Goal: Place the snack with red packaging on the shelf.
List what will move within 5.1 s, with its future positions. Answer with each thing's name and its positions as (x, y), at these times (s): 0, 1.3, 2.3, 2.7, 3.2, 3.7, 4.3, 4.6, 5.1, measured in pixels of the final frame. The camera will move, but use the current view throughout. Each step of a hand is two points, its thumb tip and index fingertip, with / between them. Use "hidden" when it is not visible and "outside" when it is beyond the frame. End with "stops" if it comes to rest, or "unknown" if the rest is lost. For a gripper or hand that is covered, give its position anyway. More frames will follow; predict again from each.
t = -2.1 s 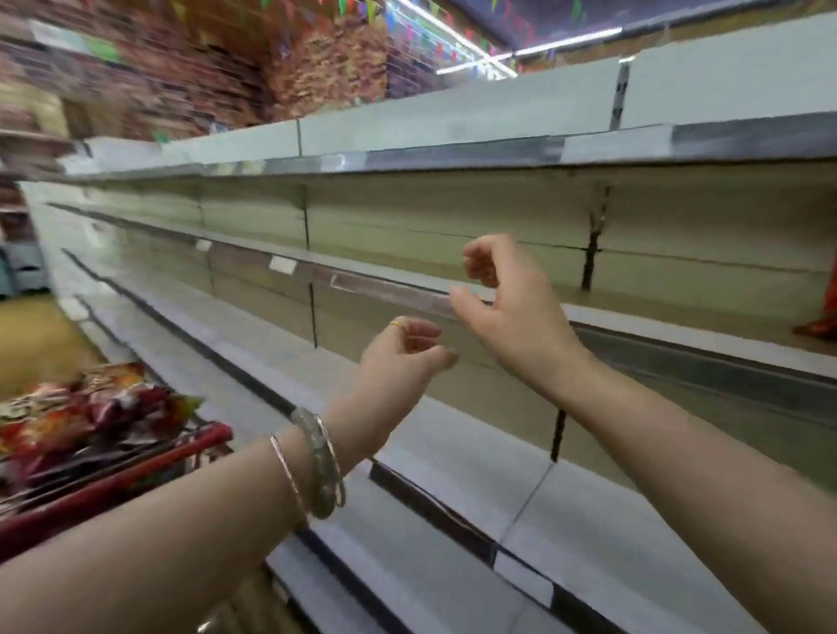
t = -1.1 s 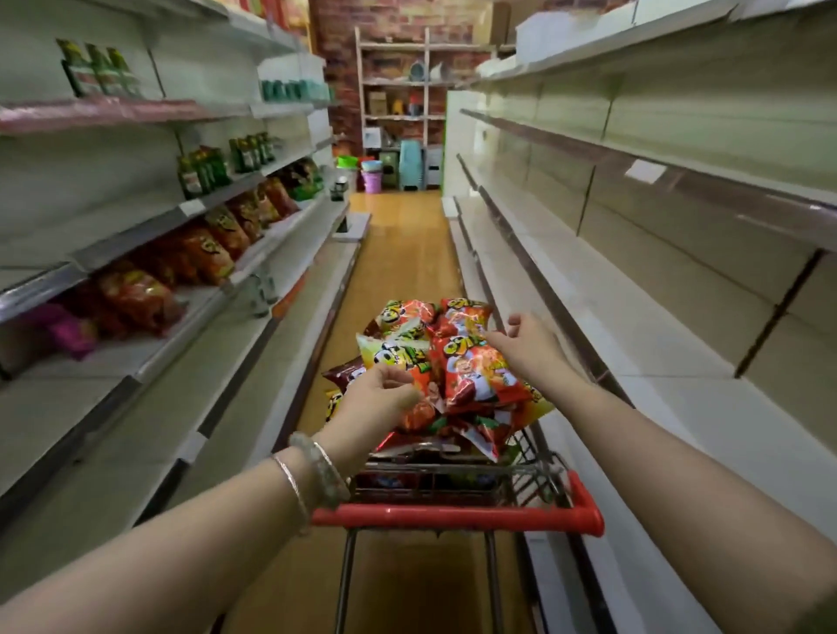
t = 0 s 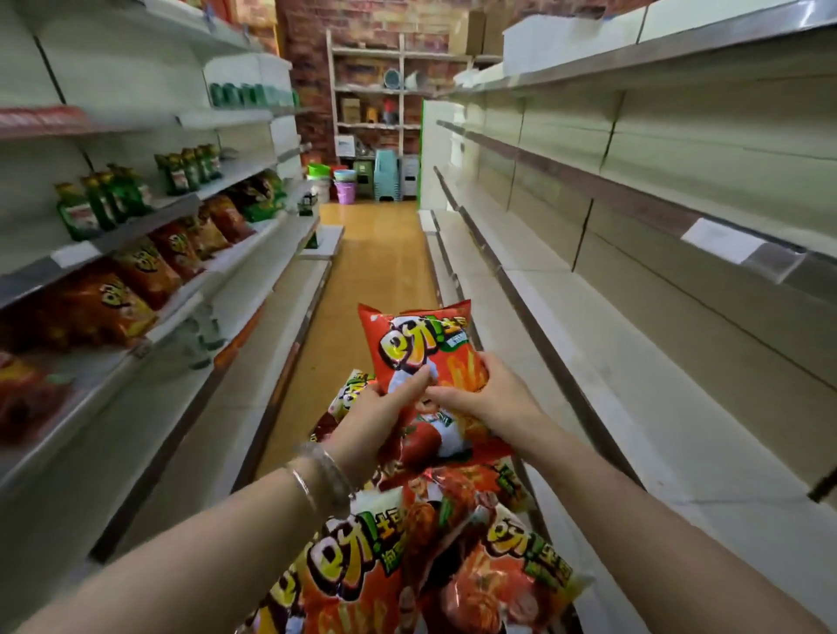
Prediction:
left hand: (437, 369)/(434, 384) (412, 365)/(403, 370) unknown
right hand: (424, 388)/(453, 361) (471, 372)/(502, 368) unknown

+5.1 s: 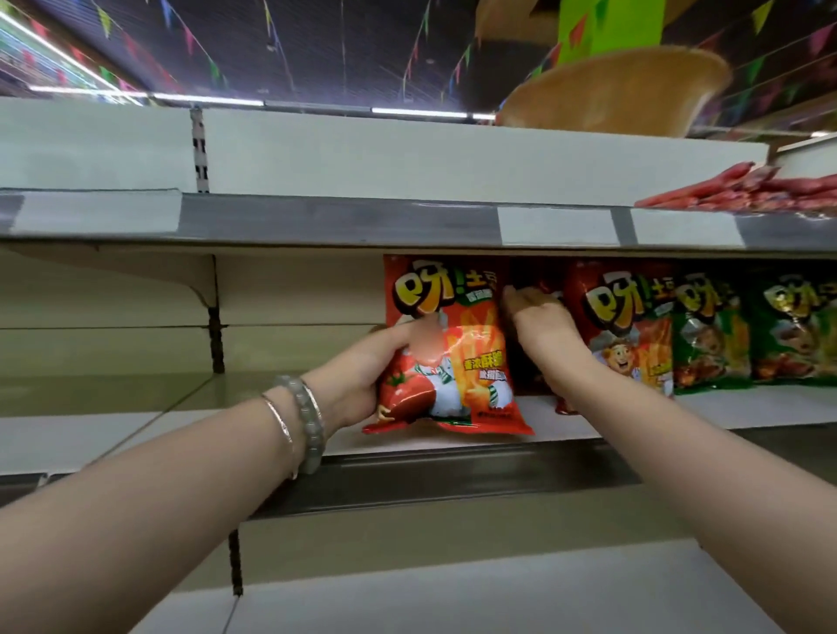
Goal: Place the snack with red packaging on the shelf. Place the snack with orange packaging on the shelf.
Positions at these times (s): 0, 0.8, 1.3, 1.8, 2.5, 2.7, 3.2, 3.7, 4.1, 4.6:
red tomato snack bag: (447, 346) (477, 340) (485, 341) (492, 334) stops
red tomato snack bag: (523, 320) (413, 297) stops
left hand: (445, 328)/(451, 341) (488, 347)/(480, 354) (442, 329)/(405, 338) (314, 375)/(302, 369) unknown
right hand: (503, 288)/(498, 297) (492, 324)/(517, 311) (504, 312)/(507, 283) (365, 350)/(359, 334) unknown

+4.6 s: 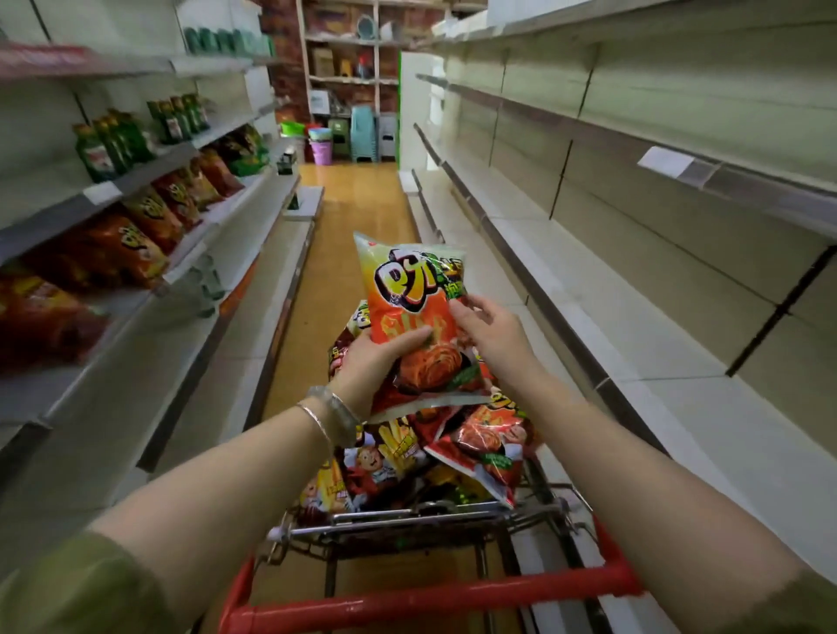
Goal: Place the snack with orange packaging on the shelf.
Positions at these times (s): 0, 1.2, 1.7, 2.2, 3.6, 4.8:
orange snack bag: (418, 324) (391, 395) (409, 364) outside hidden hidden
orange snack bag: (489, 442) (509, 426) (602, 399) hidden hidden hidden
left hand: (432, 331)/(418, 329) (420, 401)/(377, 394) (422, 375)/(397, 346) outside unknown
right hand: (444, 301)/(452, 302) (487, 422)/(506, 430) (584, 422)/(625, 380) unknown

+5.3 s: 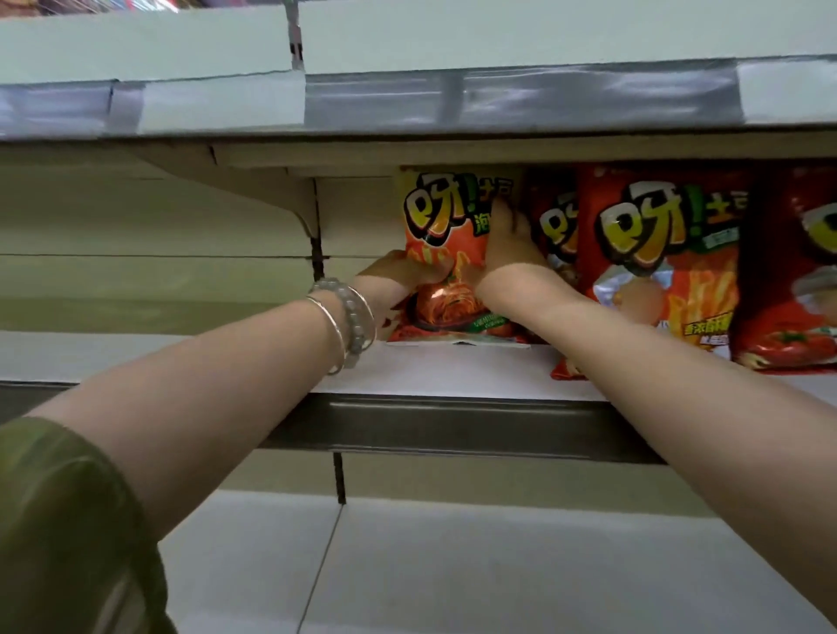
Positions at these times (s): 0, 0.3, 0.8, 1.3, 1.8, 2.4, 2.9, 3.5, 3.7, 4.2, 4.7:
left hand: (455, 259)/(436, 262) (404, 258)/(379, 254) outside unknown
right hand: (477, 269)/(496, 196) (408, 241)/(419, 220) outside unknown

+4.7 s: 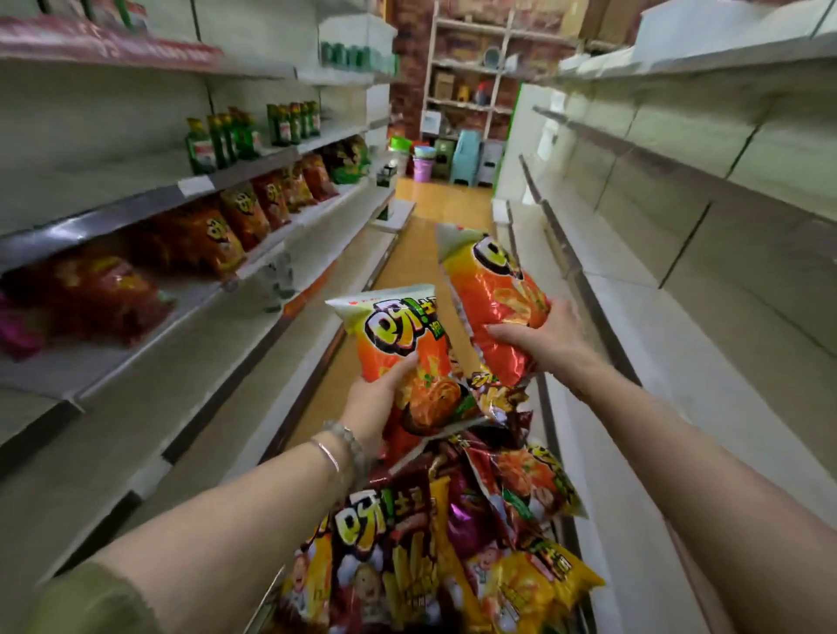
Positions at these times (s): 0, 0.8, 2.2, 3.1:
orange snack bag: (492, 301) outside hidden hidden
left hand: (424, 355)/(417, 359) (450, 469)/(448, 440) unknown
right hand: (481, 327)/(530, 301) (505, 535)/(541, 464) unknown

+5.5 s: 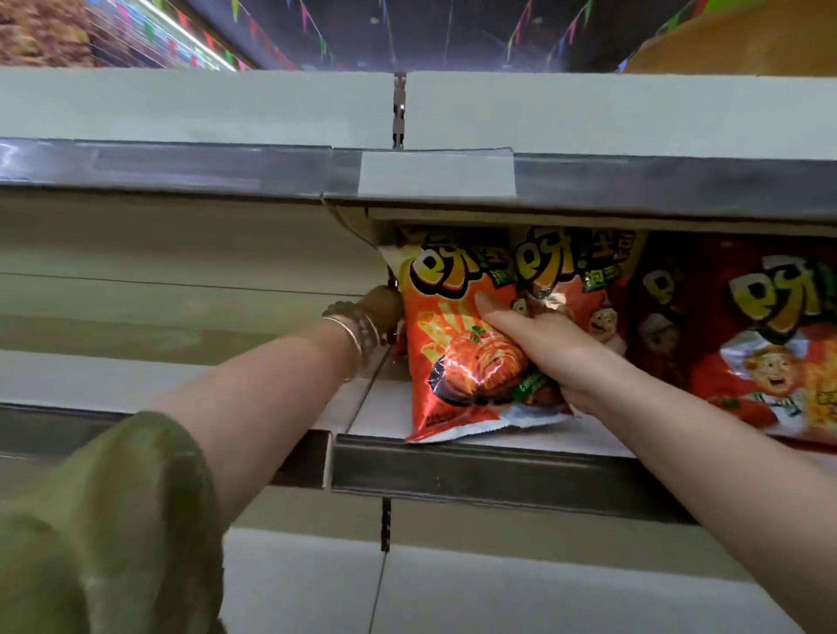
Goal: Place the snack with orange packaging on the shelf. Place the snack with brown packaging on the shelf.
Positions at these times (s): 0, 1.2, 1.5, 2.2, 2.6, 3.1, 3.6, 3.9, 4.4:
orange snack bag: (471, 337) (463, 302) (462, 304) (481, 322) (424, 345) hidden hidden hidden hidden
left hand: (407, 300)/(412, 306) (497, 340)/(497, 254) (487, 331)/(472, 248) (505, 381)/(480, 291) (159, 512)/(131, 415) unknown
right hand: (465, 303)/(476, 332) (553, 338)/(553, 265) (565, 343)/(563, 271) (491, 334)/(500, 264) (148, 436)/(147, 371) unknown

